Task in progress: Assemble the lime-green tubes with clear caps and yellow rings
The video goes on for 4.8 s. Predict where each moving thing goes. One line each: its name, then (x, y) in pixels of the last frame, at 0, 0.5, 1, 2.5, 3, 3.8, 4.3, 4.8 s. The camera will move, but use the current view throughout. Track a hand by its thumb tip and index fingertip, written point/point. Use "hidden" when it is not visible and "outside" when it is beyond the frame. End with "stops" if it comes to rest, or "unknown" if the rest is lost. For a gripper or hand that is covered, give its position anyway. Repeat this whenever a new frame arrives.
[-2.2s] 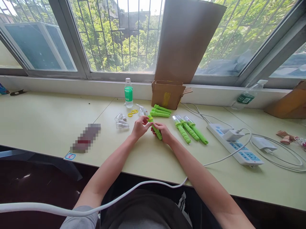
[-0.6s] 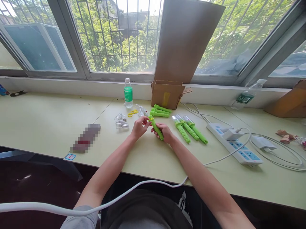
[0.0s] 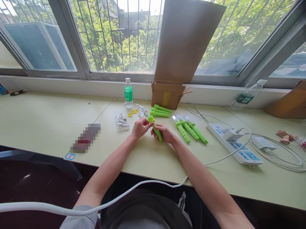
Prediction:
lime-green tube: (156, 128) (157, 127) (158, 126) (158, 126) (159, 126) (159, 126) (156, 127) (149, 127)
left hand: (153, 125)/(148, 126) (149, 121)/(147, 121) (145, 122)/(145, 122) (149, 128)/(145, 125) (150, 128)/(150, 125) (146, 122)/(146, 118) (145, 119)/(144, 114) (138, 114)/(136, 111)
right hand: (154, 128)/(151, 130) (155, 126)/(152, 125) (155, 125)/(152, 124) (156, 125)/(152, 124) (156, 124)/(154, 123) (156, 125)/(153, 123) (152, 127)/(150, 126) (149, 131)/(147, 130)

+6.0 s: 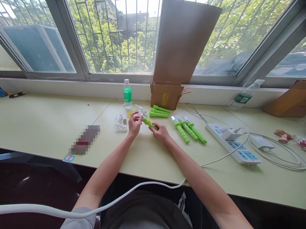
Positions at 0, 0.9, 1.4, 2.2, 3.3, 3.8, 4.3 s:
clear plastic cap: (121, 128) (121, 128) (121, 128) (121, 128) (127, 121) (127, 112) hidden
left hand: (144, 116)/(139, 113) (145, 118)/(140, 114) (139, 115)/(137, 113) (143, 129)/(139, 127) (134, 127)/(133, 124) (131, 114)/(129, 110) unknown

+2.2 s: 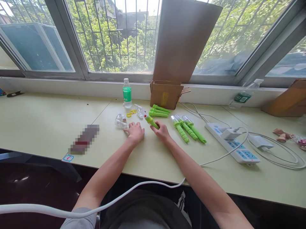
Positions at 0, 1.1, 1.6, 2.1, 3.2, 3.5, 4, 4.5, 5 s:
small clear insert with red tip: (145, 116) (145, 116) (143, 118) (141, 121) hidden hidden hidden hidden hidden
clear plastic cap: (122, 126) (126, 121) (127, 112) hidden (137, 118) stops
left hand: (143, 129)/(139, 126) (133, 127)/(133, 123) (130, 113)/(129, 109) unknown

